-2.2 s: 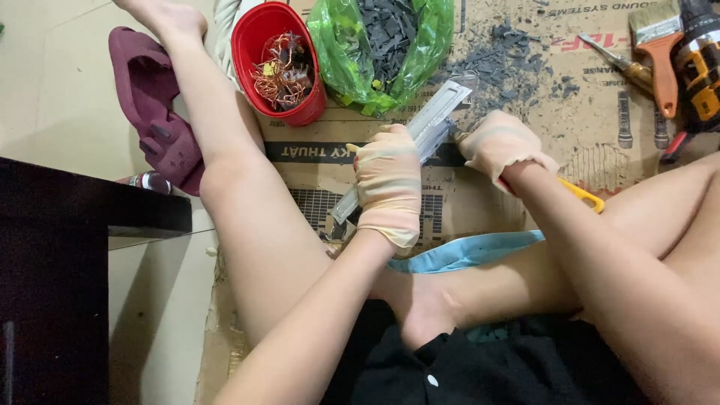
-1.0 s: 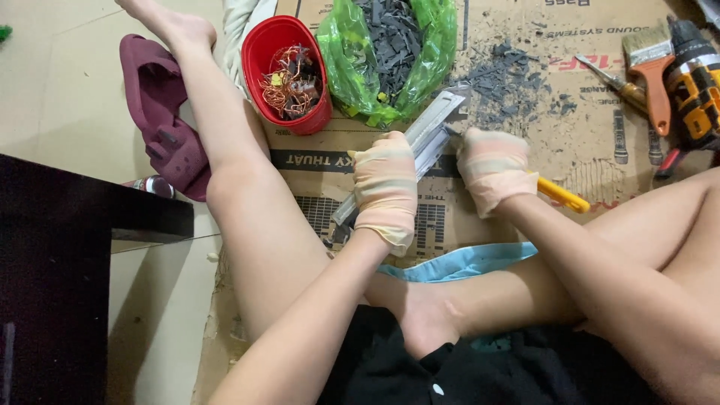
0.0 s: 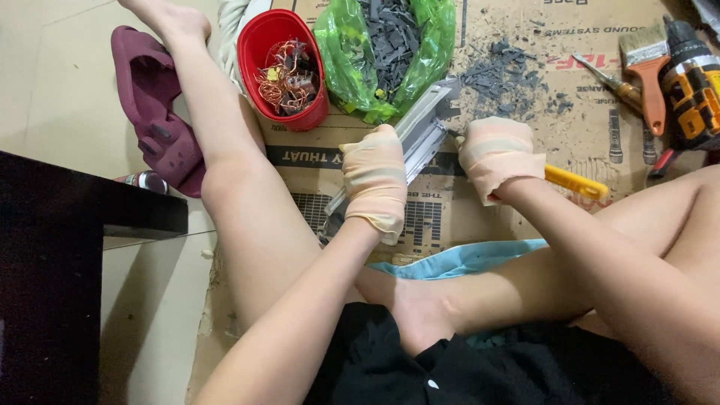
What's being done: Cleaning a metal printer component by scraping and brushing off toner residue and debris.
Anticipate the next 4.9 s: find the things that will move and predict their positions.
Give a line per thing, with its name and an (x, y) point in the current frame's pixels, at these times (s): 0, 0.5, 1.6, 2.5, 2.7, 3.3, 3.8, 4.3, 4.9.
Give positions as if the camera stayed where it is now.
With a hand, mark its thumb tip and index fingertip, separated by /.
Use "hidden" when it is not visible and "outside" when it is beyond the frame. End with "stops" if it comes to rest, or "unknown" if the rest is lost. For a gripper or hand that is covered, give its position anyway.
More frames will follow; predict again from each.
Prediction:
yellow-handled knife: (551, 175) (451, 133) (564, 162) (555, 162) (554, 163) (548, 194) (500, 188) (526, 154) (519, 180)
right hand: (494, 179)/(489, 175) (457, 142)/(469, 161) (466, 141)/(488, 152) (467, 146)/(486, 156) (478, 147)/(491, 155) (508, 74)/(505, 113) (472, 171)/(463, 178) (481, 136)/(488, 147) (468, 160)/(479, 171)

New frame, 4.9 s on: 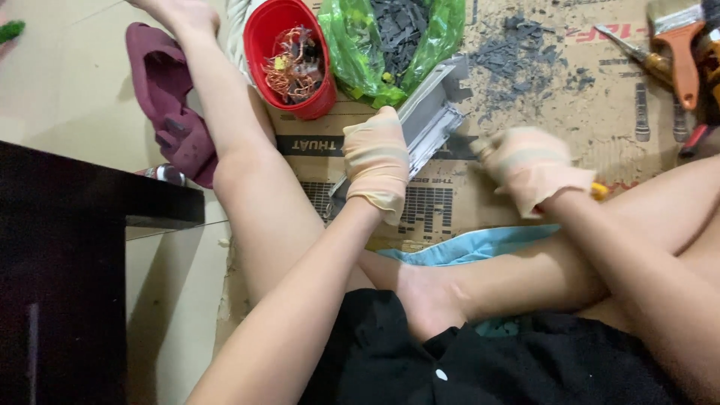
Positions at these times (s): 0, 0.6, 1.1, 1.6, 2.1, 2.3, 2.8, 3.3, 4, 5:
gray metal printer component: (419, 123) (418, 124) (411, 131) stops
yellow-handled knife: (531, 165) (538, 155) (532, 157) (532, 157) (533, 165) (531, 164) (538, 156) (536, 155) (532, 152) (523, 149)
left hand: (387, 138)/(377, 118) (387, 138)/(379, 118) (376, 123)/(367, 103) (377, 125)/(369, 104) (379, 126)/(370, 105) (378, 126)/(370, 106) (379, 130)/(371, 110) (381, 133)/(373, 113) stops
right hand: (477, 145)/(489, 158) (498, 133)/(509, 143) (491, 136)/(501, 147) (491, 134)/(499, 146) (489, 144)/(497, 155) (486, 144)/(496, 154) (498, 142)/(504, 152) (496, 153)/(499, 159) (488, 125)/(498, 137) (476, 147)/(508, 134)

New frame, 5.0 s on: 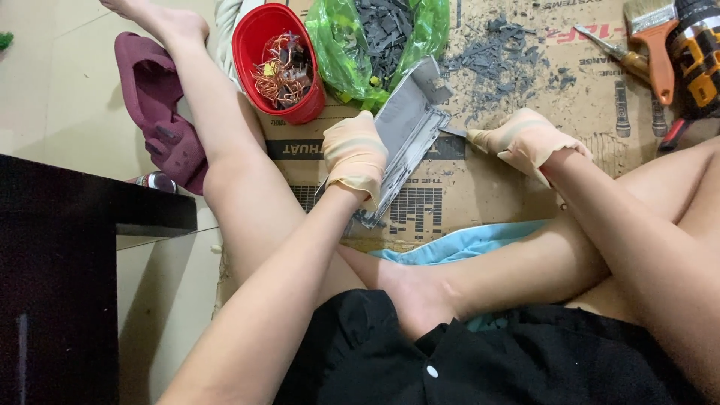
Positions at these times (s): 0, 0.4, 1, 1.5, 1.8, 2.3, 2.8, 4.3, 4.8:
yellow-handled knife: (512, 149) (513, 147) (515, 152) (523, 154) (525, 153) (522, 148) (522, 147) (514, 163) (511, 163)
left hand: (372, 141)/(363, 123) (373, 141)/(364, 123) (373, 141)/(365, 123) (376, 142)/(367, 125) (377, 142)/(368, 125) (377, 145)/(368, 129) (379, 146)/(371, 130) (385, 144)/(376, 131) (346, 162)/(302, 158)
right hand: (465, 149)/(497, 135) (467, 150)/(499, 133) (468, 122)/(495, 140) (471, 133)/(499, 144) (473, 133)/(499, 147) (471, 126)/(500, 143) (468, 123)/(491, 143) (455, 154)/(467, 148) (462, 161)/(470, 154)

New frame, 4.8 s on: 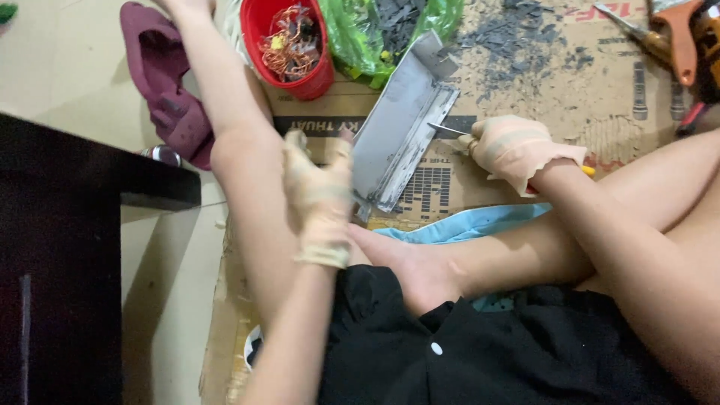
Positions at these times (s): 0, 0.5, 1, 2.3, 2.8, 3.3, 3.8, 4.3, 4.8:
gray metal printer component: (401, 124) (404, 120) (403, 125) (409, 127) (434, 114) (411, 113) (409, 109) (407, 105) (413, 103)
yellow-handled knife: (512, 149) (500, 145) (526, 131) (502, 167) (505, 161) (525, 151) (526, 154) (530, 143) (537, 140)
left hand: (348, 137)/(302, 132) (366, 175)/(347, 142) (359, 176)/(347, 153) (382, 177)/(340, 180) (384, 175)/(365, 150) (369, 171)/(348, 149) (374, 176)/(356, 153) (376, 179)/(358, 155) (383, 179)/(365, 154)
right hand: (463, 144)/(471, 137) (460, 125)/(470, 129) (471, 105)/(488, 128) (454, 159)/(457, 154) (460, 153)/(460, 149) (448, 135)/(477, 144) (434, 146)/(455, 142) (456, 155)/(461, 140) (435, 133)/(468, 147)

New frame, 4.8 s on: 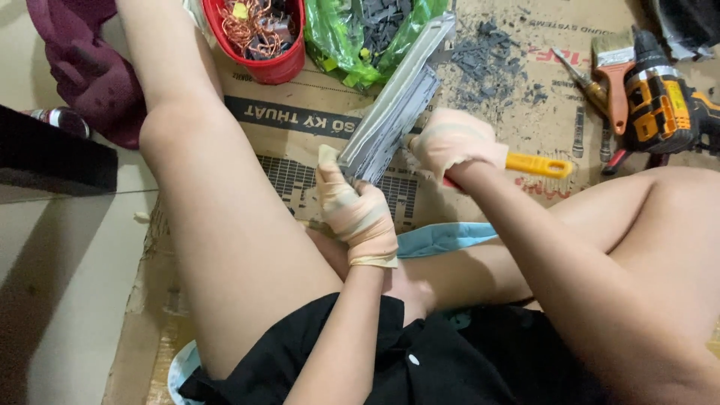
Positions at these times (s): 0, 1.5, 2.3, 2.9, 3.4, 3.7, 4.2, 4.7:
yellow-handled knife: (509, 162) (501, 176) (492, 167) (491, 188) (488, 181) stops
left hand: (352, 180)/(338, 150) (357, 183)/(334, 152) (343, 170)/(319, 146) stops
right hand: (411, 139)/(442, 159) (407, 141)/(424, 153) (414, 145)/(429, 149) (404, 152)/(417, 159) (404, 144)/(422, 151) stops

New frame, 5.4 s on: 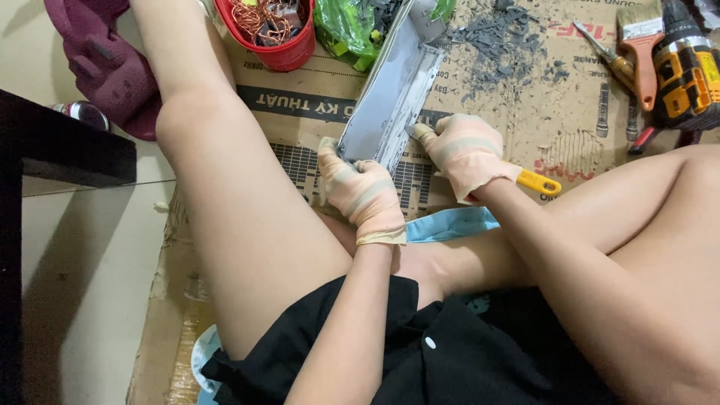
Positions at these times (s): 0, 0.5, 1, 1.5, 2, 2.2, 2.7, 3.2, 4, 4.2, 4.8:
yellow-handled knife: (502, 168) (498, 162) (504, 174) (500, 147) (488, 180) (495, 170) (487, 171) (484, 158) (485, 161) (484, 184) (485, 177)
left hand: (352, 158)/(332, 132) (356, 160)/(334, 137) (349, 161)/(328, 137) (345, 122)/(320, 135) (359, 157)/(343, 141) (356, 158)/(341, 143) (357, 160)/(341, 147) stops
right hand: (415, 129)/(435, 140) (420, 118)/(442, 132) (410, 147)/(430, 154) (425, 103)/(443, 116) (409, 165)/(414, 158) (402, 162)/(420, 163) (396, 169)/(409, 163) (397, 169)/(401, 160) (401, 173)/(402, 167) (396, 174)/(403, 172) (399, 177)/(399, 172)

